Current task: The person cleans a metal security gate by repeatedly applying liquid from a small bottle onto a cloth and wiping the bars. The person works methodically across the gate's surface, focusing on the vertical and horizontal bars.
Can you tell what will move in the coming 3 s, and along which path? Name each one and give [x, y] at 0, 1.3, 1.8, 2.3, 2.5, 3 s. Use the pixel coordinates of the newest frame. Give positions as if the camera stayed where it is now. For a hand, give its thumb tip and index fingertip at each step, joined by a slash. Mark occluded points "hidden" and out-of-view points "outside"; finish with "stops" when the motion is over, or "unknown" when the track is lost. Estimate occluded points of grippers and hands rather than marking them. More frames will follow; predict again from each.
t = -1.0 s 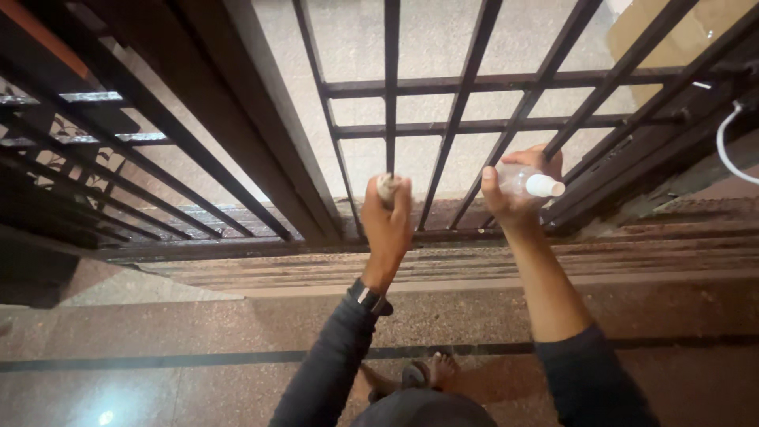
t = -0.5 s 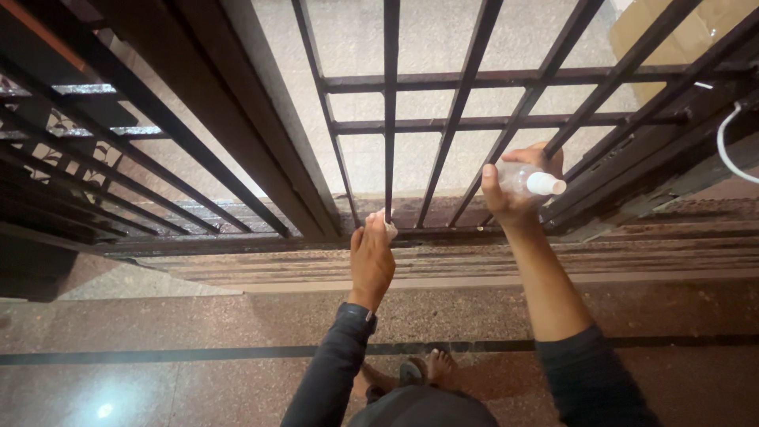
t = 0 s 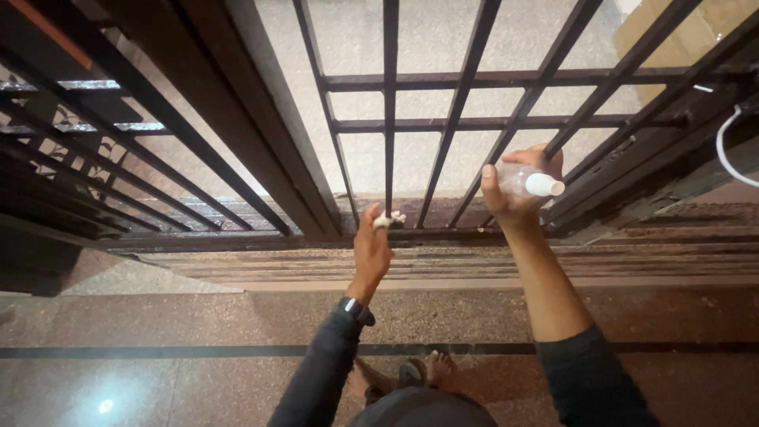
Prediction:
small off-white cloth: [387, 221] [386, 227] [383, 217] [373, 159] [406, 167] [401, 156]
left hand: [380, 223]/[377, 203] [383, 234]/[378, 213] [384, 225]/[383, 209] [348, 152]/[381, 126] [399, 173]/[386, 140] [399, 152]/[382, 137]

